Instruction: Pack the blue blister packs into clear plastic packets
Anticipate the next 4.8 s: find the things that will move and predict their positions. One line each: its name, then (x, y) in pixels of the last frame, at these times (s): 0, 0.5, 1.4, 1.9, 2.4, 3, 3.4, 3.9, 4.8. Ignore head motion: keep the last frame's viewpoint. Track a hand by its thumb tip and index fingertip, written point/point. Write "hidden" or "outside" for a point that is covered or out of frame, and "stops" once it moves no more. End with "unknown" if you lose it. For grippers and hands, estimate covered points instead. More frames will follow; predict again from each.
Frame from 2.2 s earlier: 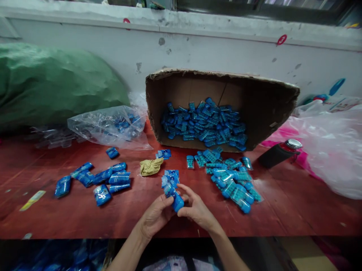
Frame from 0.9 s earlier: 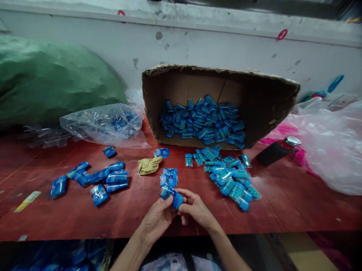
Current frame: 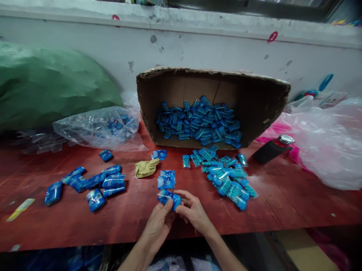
blue candy container in printed sleeve: (170, 199) (169, 195) (147, 203) (165, 192) (180, 183) (171, 184) (172, 188) (166, 188) (171, 194)
left hand: (173, 198)/(177, 198) (173, 194)/(175, 192) (153, 203)/(154, 204) unknown
right hand: (175, 209)/(172, 193) (177, 205)/(175, 193) (157, 179)/(157, 171) unknown

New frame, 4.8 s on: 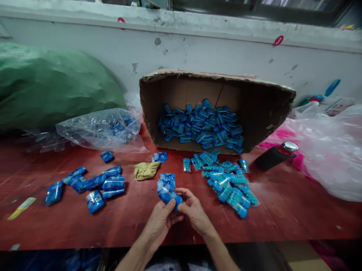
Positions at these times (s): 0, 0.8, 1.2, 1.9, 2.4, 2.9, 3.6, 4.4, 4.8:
blue candy container in printed sleeve: (171, 198) (163, 201) (153, 198) (78, 203) stops
clear container of teal candies: (187, 165) (187, 165) (187, 165) (187, 165) (187, 165) (187, 165) (187, 165) (182, 165) (184, 183)
blue printed plastic sleeve: hidden hidden hidden (163, 186) (165, 183) (164, 195) (166, 193) (162, 201) (162, 196)
left hand: (176, 200)/(179, 195) (166, 201)/(170, 197) (156, 196)/(158, 195) (152, 175)/(149, 167) (155, 190)/(150, 178) (165, 194)/(167, 193) (169, 190)/(169, 192) (159, 195)/(159, 200) (159, 196)/(160, 201)
right hand: (177, 207)/(176, 191) (169, 206)/(165, 194) (166, 206)/(162, 194) (161, 171)/(159, 172) (170, 188)/(168, 187) (169, 196)/(169, 185) (170, 190)/(173, 199) (181, 170)/(182, 161) (183, 179)/(184, 175)

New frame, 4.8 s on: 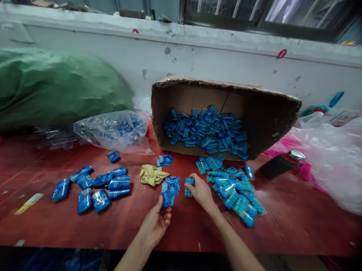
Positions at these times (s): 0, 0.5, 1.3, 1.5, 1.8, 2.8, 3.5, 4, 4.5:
clear container of teal candies: (189, 187) (183, 198) (183, 201) (182, 202) (183, 202) (177, 209) (184, 211) stops
blue printed plastic sleeve: (168, 199) (168, 199) (165, 197) (165, 197) (164, 195) (168, 199) (181, 208) stops
left hand: (165, 198)/(166, 203) (165, 196)/(166, 202) (163, 194)/(165, 199) (163, 194)/(164, 199) (162, 194)/(164, 198) (170, 200)/(175, 197) (181, 211)/(186, 206) (185, 209)/(191, 204) (183, 209)/(189, 207)
right hand: (189, 182)/(190, 178) (190, 194)/(191, 189) (186, 201)/(192, 197) (185, 203)/(191, 200) (185, 202)/(191, 201) (182, 212)/(181, 209) (186, 227)/(184, 194) (187, 219)/(185, 196) (186, 218)/(184, 196)

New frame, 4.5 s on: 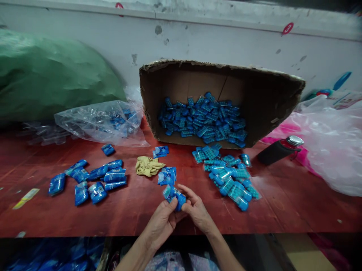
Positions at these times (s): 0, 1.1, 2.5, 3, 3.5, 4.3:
clear container of teal candies: (175, 198) (112, 184) (96, 182) stops
blue printed plastic sleeve: (173, 196) (112, 184) (96, 182) stops
blue printed plastic sleeve: hidden (165, 178) (158, 188) (168, 185) (170, 182) (169, 190)
left hand: (178, 198)/(183, 195) (138, 186)/(138, 178) (160, 185)/(159, 189) (170, 182)/(168, 185) (174, 179)/(173, 183) (167, 189)/(168, 194)
right hand: (180, 206)/(178, 185) (170, 180)/(170, 173) (173, 178)/(173, 176) (172, 182)/(170, 185) (178, 179)/(177, 189) (205, 181)/(204, 173)

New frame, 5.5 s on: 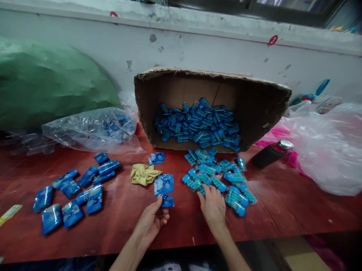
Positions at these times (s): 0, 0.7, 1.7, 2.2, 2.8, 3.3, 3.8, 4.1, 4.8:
blue printed plastic sleeve: (167, 201) (163, 195) (163, 197) (162, 197) (162, 197) (161, 196) (163, 199) (159, 199) (167, 201)
clear container of teal candies: (201, 189) (182, 199) (177, 203) (177, 202) (180, 202) (179, 201) (176, 202) (170, 206) (169, 204)
left hand: (164, 198)/(164, 204) (161, 196)/(162, 199) (160, 194)/(163, 196) (160, 193)/(159, 194) (159, 193)/(161, 193) (158, 192)/(159, 193) (163, 194)/(163, 195) (163, 195)/(164, 197) (166, 197)/(167, 196)
right hand: (200, 192)/(201, 185) (181, 205)/(182, 194) (181, 209)/(175, 198) (181, 208)/(175, 197) (180, 206)/(178, 194) (180, 205)/(179, 194) (175, 207)/(176, 195) (172, 212)/(169, 198) (172, 210)/(171, 197)

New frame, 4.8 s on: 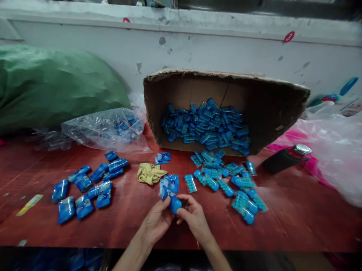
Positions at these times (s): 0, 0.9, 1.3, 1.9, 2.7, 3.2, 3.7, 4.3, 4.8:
blue printed plastic sleeve: (171, 202) (172, 202) (173, 201) (172, 205) (169, 201) (119, 183) stops
clear container of teal candies: (174, 204) (175, 205) (175, 202) (173, 208) (171, 203) (119, 183) stops
blue printed plastic sleeve: hidden hidden hidden hidden hidden (165, 186) (164, 188) (163, 192) (166, 195)
left hand: (171, 197)/(172, 196) (178, 204)/(182, 203) (174, 198)/(176, 198) (173, 200)/(178, 197) (175, 206)/(178, 203) (129, 183)/(136, 179) (154, 179)/(151, 170) (166, 195)/(168, 195) (167, 196)/(166, 198)
right hand: (177, 211)/(176, 198) (180, 215)/(176, 196) (179, 208)/(178, 199) (176, 219)/(177, 195) (176, 213)/(174, 196) (164, 187)/(165, 172) (164, 186)/(161, 179) (172, 197)/(168, 190) (169, 194)/(167, 197)

